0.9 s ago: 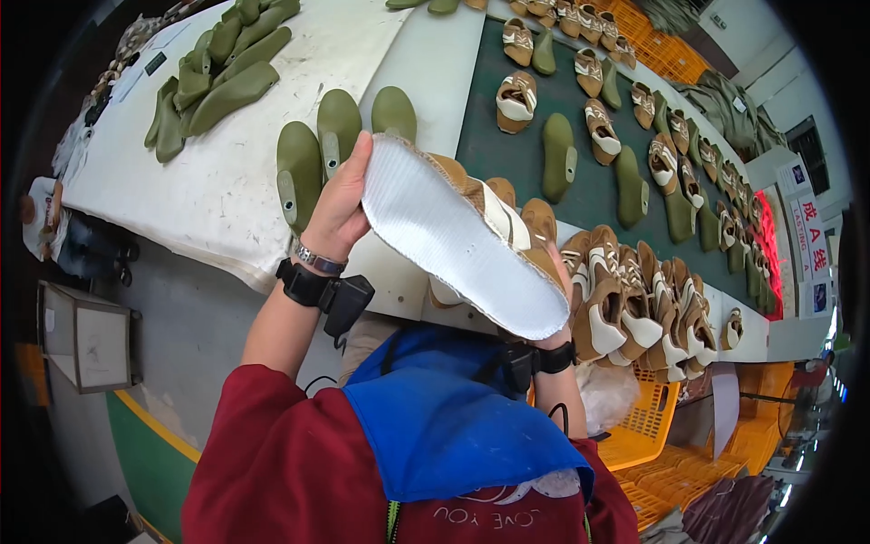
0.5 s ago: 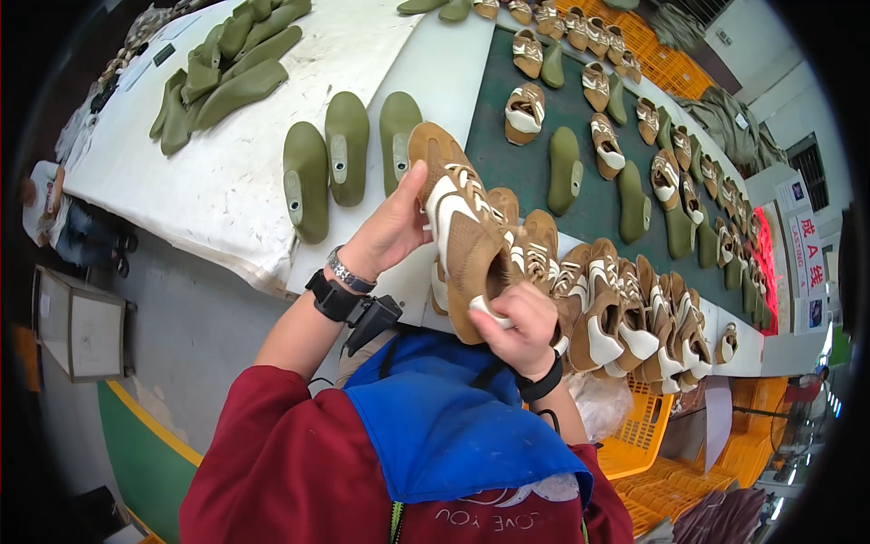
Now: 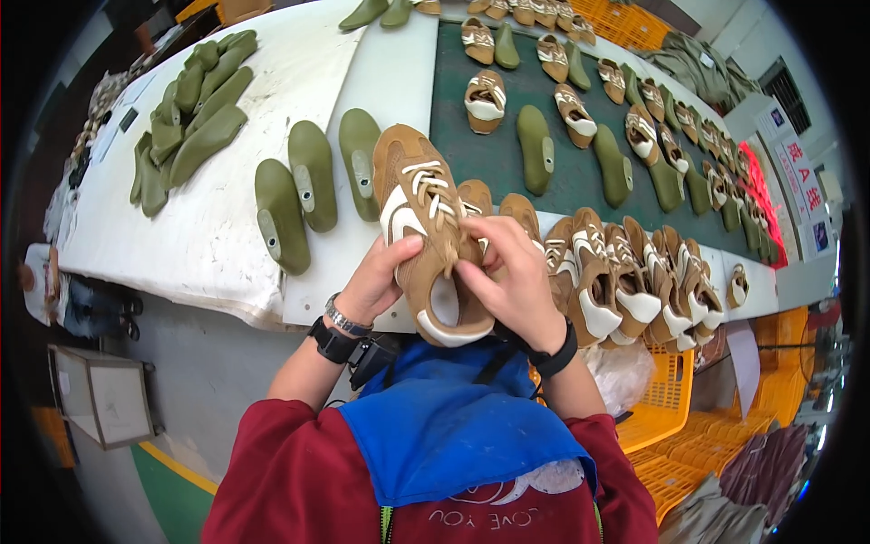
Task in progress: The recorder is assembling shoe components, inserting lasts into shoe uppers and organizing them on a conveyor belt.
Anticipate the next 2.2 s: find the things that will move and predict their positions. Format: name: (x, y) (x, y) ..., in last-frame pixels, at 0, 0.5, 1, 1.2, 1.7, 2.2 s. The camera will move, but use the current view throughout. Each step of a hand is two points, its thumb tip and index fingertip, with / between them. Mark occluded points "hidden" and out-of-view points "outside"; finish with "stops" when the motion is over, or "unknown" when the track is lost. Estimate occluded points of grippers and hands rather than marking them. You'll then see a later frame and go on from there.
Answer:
brown and white laced shoe upper: (430, 231) (465, 247) (460, 240) (453, 242) (468, 237) (453, 235)
left hand: (417, 233)/(437, 216) (438, 255)/(437, 224) (426, 249)/(403, 217) (410, 240)/(384, 211) (420, 253)/(441, 248) (437, 260)/(442, 237)
right hand: (467, 264)/(473, 230) (478, 251)/(481, 237) (474, 251)/(467, 235) (471, 269)/(463, 268) (489, 259)/(493, 245) (471, 252)/(479, 227)

